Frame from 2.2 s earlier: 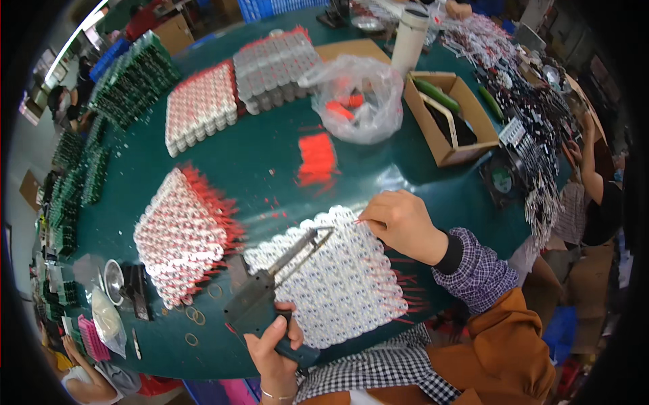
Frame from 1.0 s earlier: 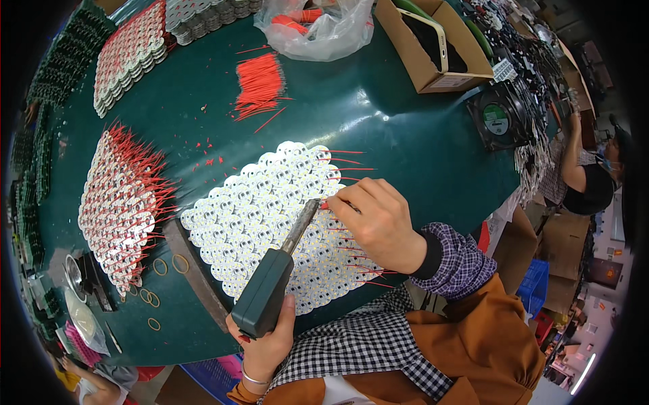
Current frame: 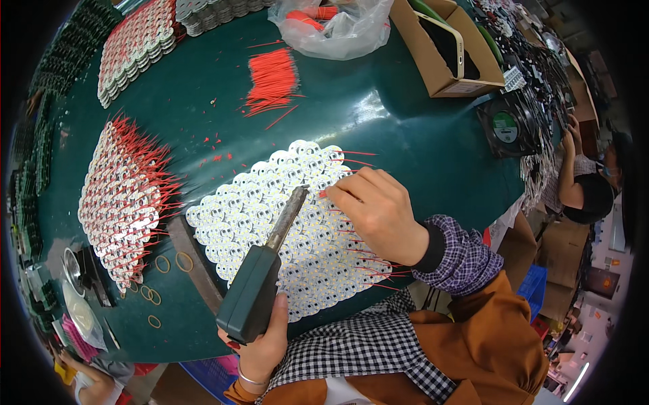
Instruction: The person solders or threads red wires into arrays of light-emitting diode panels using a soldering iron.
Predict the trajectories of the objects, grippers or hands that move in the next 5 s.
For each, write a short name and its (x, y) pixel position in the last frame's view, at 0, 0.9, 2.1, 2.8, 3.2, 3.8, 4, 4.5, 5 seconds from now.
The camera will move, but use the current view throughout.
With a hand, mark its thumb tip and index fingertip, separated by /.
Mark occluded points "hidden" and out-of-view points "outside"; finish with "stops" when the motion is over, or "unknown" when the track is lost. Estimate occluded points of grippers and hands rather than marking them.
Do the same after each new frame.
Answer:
dark green soldering gun: (259, 267) (266, 265) (274, 252) (253, 252) (261, 243) (257, 245) (251, 250) (262, 235) (265, 231)
small bunch of red wires: (323, 194) (321, 193) (327, 185) (316, 173) (314, 172) (313, 173) (314, 173) (317, 164) (319, 163)
left hand: (277, 301)/(255, 278) (287, 294)/(275, 288) (295, 287)/(282, 280) (272, 287)/(246, 262) (283, 279)/(264, 259) (280, 277)/(266, 270) (272, 284)/(254, 265) (279, 274)/(261, 252) (282, 271)/(267, 254)
right hand: (343, 207)/(335, 193) (342, 205)/(337, 194) (347, 198)/(338, 182) (339, 185)/(327, 174) (339, 183)/(326, 172) (335, 184)/(325, 173) (336, 184)/(328, 173) (337, 176)/(331, 165) (339, 176)/(333, 166)

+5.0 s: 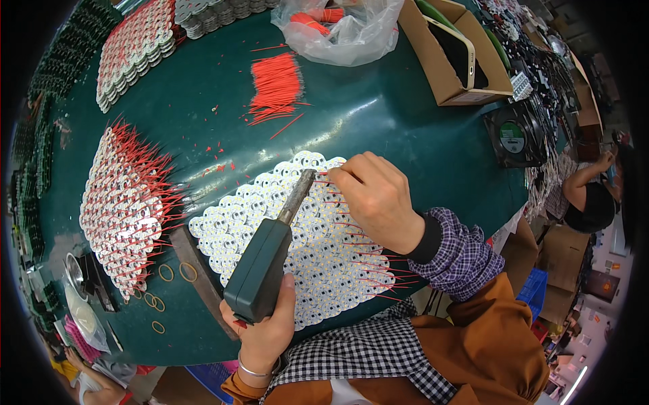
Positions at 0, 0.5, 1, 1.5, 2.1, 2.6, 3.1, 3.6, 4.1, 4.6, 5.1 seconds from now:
dark green soldering gun: (270, 243) (266, 246) (229, 259) (252, 254) (245, 261) (234, 266) (250, 261) (243, 271) (226, 261) stops
small bunch of red wires: (324, 174) (324, 173) (344, 186) (305, 181) (306, 181) (303, 196) (299, 189) (299, 191) hidden hidden hidden
left hand: (287, 282)/(271, 266) (290, 283)/(279, 276) (257, 288)/(237, 273) (275, 289)/(260, 280) (272, 291)/(258, 284) (259, 296)/(243, 286) (267, 295)/(251, 282) (271, 299)/(260, 294) (252, 292)/(226, 274) (259, 294)/(232, 284) (260, 290)/(235, 281)
right hand: (345, 188)/(339, 178) (344, 188)/(342, 180) (373, 202)/(366, 189) (329, 194)/(322, 185) (330, 195)/(327, 188) (327, 198)/(316, 192) (318, 192)/(309, 188) (320, 195)/(309, 191) (306, 133)/(289, 120) (280, 117)/(280, 112) (281, 108)/(275, 101)

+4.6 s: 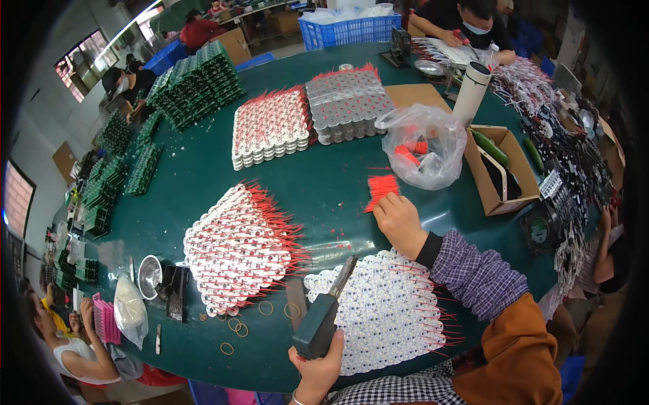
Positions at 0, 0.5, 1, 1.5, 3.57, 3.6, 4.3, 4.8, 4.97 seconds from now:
dark green soldering gun: (322, 309) (322, 307) (321, 307) (313, 315) (348, 387) (347, 387) (342, 391) (349, 385) (350, 384)
small bunch of red wires: hidden hidden (373, 208) (372, 210) (409, 352) (409, 352) (408, 352) (413, 348) (412, 348)
left hand: (344, 335)/(322, 326) (345, 334)/(324, 326) (343, 332)/(318, 323) (334, 336)/(316, 327) (354, 404)/(351, 397) (354, 404)/(351, 397) (350, 404)/(344, 398) (354, 403)/(349, 391) (354, 401)/(350, 392)
right hand: (381, 218)/(381, 215) (382, 212)/(378, 206) (386, 213)/(379, 208) (383, 236)/(382, 230) (420, 361)/(417, 352) (420, 361)/(417, 352) (418, 361)/(415, 351) (422, 356)/(422, 347) (421, 355)/(421, 347)

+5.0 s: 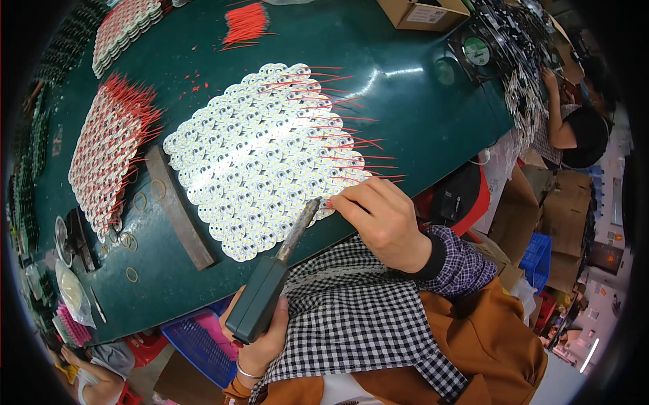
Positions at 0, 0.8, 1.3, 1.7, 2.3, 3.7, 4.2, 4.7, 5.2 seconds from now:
dark green soldering gun: (268, 276) (253, 282) (259, 273) (261, 271) (250, 275) (251, 270) (243, 260) (253, 258) (240, 261)
small bunch of red wires: (330, 205) (328, 201) (315, 193) (314, 193) (319, 188) (317, 182) (303, 174) (304, 172) (307, 168)
left hand: (281, 301)/(271, 288) (273, 306)/(256, 285) (275, 298)/(261, 278) (275, 294)/(265, 284) (272, 302)/(257, 280) (271, 294)/(257, 276) (264, 287)/(248, 264) (268, 284)/(255, 266) (265, 287)/(248, 263)
right hand: (347, 213)/(342, 201) (349, 211)/(337, 196) (335, 206)/(326, 190) (335, 206)/(326, 190) (342, 198)/(329, 184) (339, 194)/(327, 179) (328, 185)/(312, 172) (324, 187)/(316, 174) (328, 178)/(320, 167)

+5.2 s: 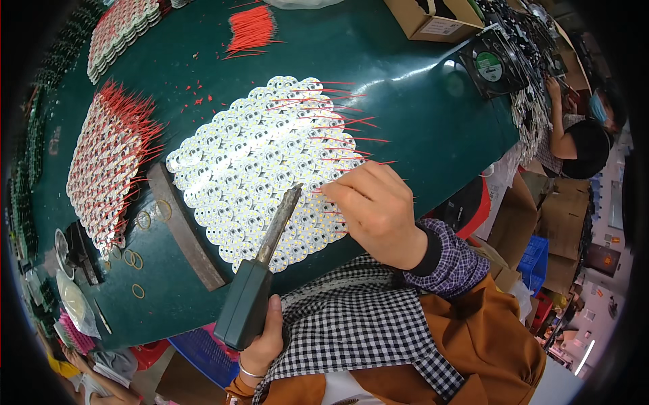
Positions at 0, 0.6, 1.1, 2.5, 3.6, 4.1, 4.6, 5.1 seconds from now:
dark green soldering gun: (250, 280) (263, 266) (249, 274) (217, 269) (149, 247) (149, 242) (133, 259) (157, 289)
small bunch of red wires: (318, 190) (319, 182) (318, 181) (306, 169) hidden hidden hidden hidden
small bunch of red wires: hidden hidden hidden hidden hidden hidden (236, 40) (290, 100)
left hand: (276, 305)/(259, 283) (279, 294)/(265, 275) (275, 300)/(256, 280) (248, 290)/(223, 271) (178, 265)/(168, 289) (188, 266)/(185, 277) (175, 283)/(180, 291) (199, 297)/(181, 278)
right hand: (340, 201)/(332, 190) (338, 193)/(330, 184) (339, 193)/(330, 183) (328, 187)/(323, 180) (244, 62)/(243, 50) (244, 56)/(241, 45) (258, 67)/(257, 64) (323, 102)/(313, 98)

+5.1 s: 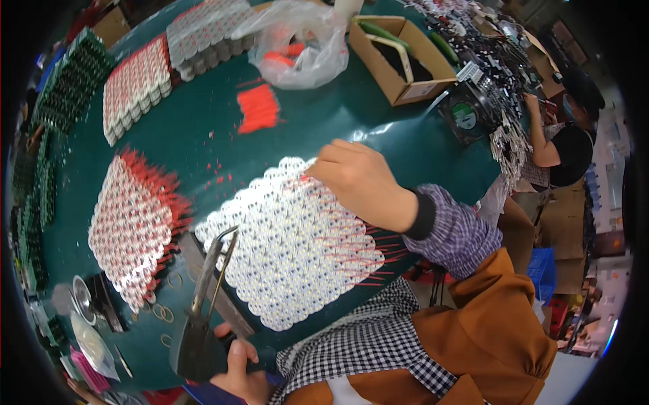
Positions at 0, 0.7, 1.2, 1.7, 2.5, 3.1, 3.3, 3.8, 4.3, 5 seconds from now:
dark green soldering gun: (198, 332) (272, 300) (280, 292) (265, 304) (276, 297) (215, 355) (244, 306) (268, 292) (270, 291) (245, 302)
small bunch of red wires: (306, 177) (327, 234) (325, 233) (325, 233) (325, 232) (317, 220) (311, 220) stops
left hand: (237, 338)/(219, 323) (289, 326)/(272, 310) (296, 319)/(283, 309) (288, 325)/(270, 312) (295, 321)/(280, 310) (245, 354)/(217, 335) (265, 330)/(240, 311) (286, 319)/(266, 302) (285, 318)/(268, 304) (272, 322)/(251, 304)
right hand: (332, 178)/(325, 175) (346, 241)/(338, 230) (345, 239)/(337, 230) unknown

